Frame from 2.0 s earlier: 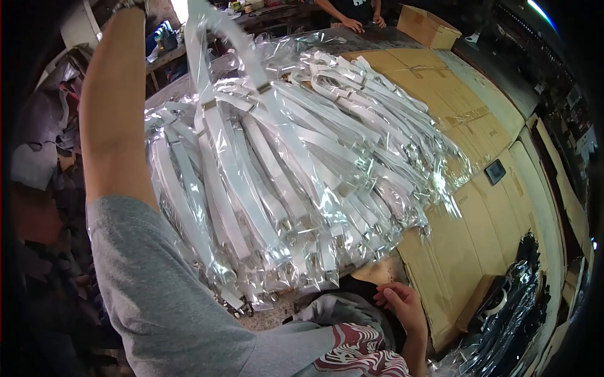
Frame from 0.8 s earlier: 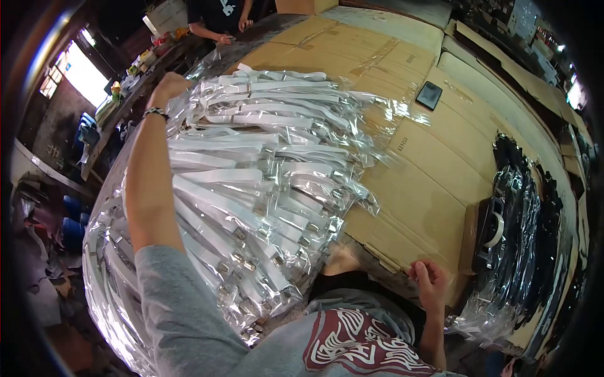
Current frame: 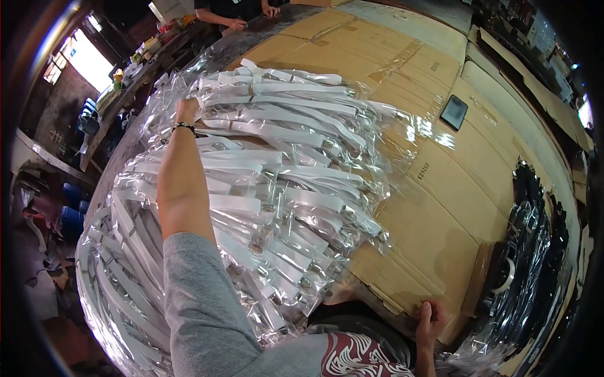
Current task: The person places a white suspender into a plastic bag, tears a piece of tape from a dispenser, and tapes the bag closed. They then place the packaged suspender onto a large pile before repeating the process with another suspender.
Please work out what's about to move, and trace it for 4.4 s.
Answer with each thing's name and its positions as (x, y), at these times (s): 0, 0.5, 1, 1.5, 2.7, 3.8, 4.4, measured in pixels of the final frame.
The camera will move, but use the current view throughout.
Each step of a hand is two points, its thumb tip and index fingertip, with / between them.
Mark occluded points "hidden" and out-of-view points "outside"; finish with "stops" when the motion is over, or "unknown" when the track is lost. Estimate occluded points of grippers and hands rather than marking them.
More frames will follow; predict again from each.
white suspender in clear plastic sleeves: (255, 128) (255, 128) (250, 125) (261, 42) (531, 365) (432, 249) (438, 246)
left hand: (193, 102)/(192, 106) (200, 100)/(201, 107) (191, 80)/(193, 81) outside unknown
right hand: (428, 303)/(423, 305) (422, 303)/(421, 305) (422, 303)/(422, 304) (425, 306)/(425, 306) outside outside (449, 357)/(453, 349)

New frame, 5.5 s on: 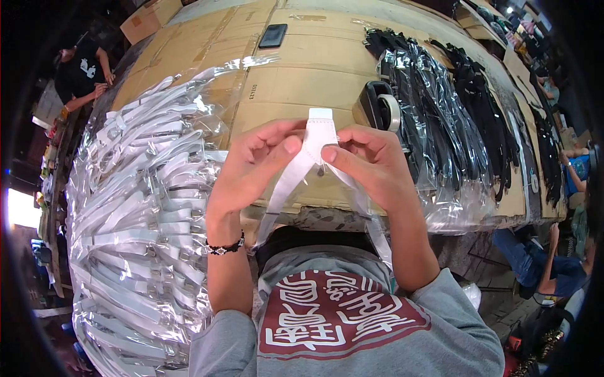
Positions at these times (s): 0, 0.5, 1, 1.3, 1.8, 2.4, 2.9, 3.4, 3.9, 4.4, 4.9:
white suspender in clear plastic sleeves: (316, 158) (315, 170) (319, 174) (323, 179) (324, 182) (328, 184) (326, 185) (320, 186) (319, 188) (314, 191) (314, 187)
left hand: (302, 139)/(310, 127) (300, 166)/(302, 166) (307, 167)/(306, 158) (322, 175)/(320, 166) (313, 171)/(307, 167) (322, 178)/(313, 177) (317, 176)/(313, 174) (310, 175)/(306, 171) (311, 177)/(307, 177) (311, 184)/(300, 179) (303, 166)/(311, 150)
right hand: (325, 153)/(323, 153) (326, 169)/(330, 170) (329, 176)/(332, 173) (328, 183)/(331, 176) (340, 176)/(336, 170) (335, 171)/(335, 167) (332, 185)/(333, 167) (332, 180)/(327, 165) (325, 185)/(331, 176) (317, 190)/(321, 177) (317, 179)/(322, 177)

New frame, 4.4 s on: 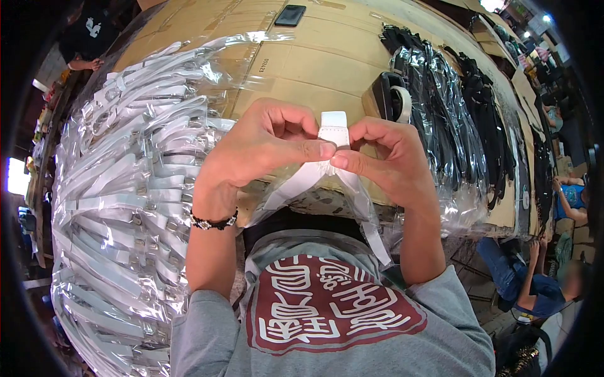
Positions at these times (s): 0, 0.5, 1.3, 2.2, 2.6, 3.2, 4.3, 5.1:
white suspender in clear plastic sleeves: (332, 162) (333, 158) (339, 155) (344, 156) (343, 156) (350, 150) stops
left hand: (331, 153)/(319, 147) (328, 132)/(333, 120) (326, 158)/(332, 148) (329, 149)/(332, 144) (328, 156)/(330, 140) (308, 153)/(312, 147) (316, 152)/(319, 143) (318, 150)/(318, 143)
right hand: (335, 163)/(339, 150) (338, 150)/(343, 149) (377, 135)/(364, 130) (355, 150)/(356, 146) (356, 150)/(357, 145) (364, 144)/(366, 139) stops

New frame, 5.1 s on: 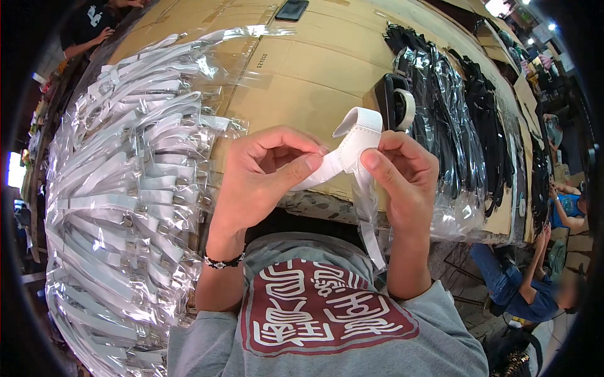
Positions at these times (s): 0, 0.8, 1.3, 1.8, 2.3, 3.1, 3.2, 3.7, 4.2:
white suspender in clear plastic sleeves: (351, 160) (348, 162) (350, 160) (352, 160) (364, 150) (347, 164) (344, 166) stops
left hand: (318, 161)/(318, 153) (326, 164)/(325, 155) (318, 152)/(325, 148) (321, 158)/(326, 145) (322, 160)/(324, 149) (329, 158)/(328, 144) (328, 159)/(328, 145) (331, 161)/(332, 150) (333, 162)/(330, 155)

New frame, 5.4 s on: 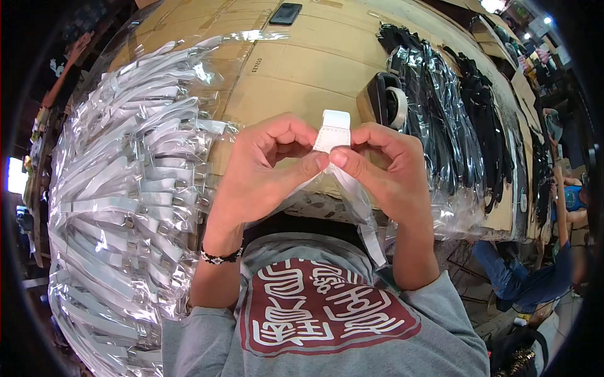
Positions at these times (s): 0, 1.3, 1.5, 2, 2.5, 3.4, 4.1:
white suspender in clear plastic sleeves: (330, 156) (323, 151) (321, 145) (323, 150) (325, 153) (321, 149) (318, 154)
left hand: (325, 160)/(320, 148) (312, 147)/(308, 137) (312, 143)/(310, 128) (310, 157)/(314, 133) (311, 150)/(314, 134) (309, 136)/(308, 131) (313, 141)/(303, 141)
right hand: (337, 156)/(340, 148) (333, 147)/(338, 134) (333, 145)/(344, 127) (332, 146)/(332, 128) (339, 143)/(353, 112) (335, 151)/(344, 139) (319, 151)/(327, 144)

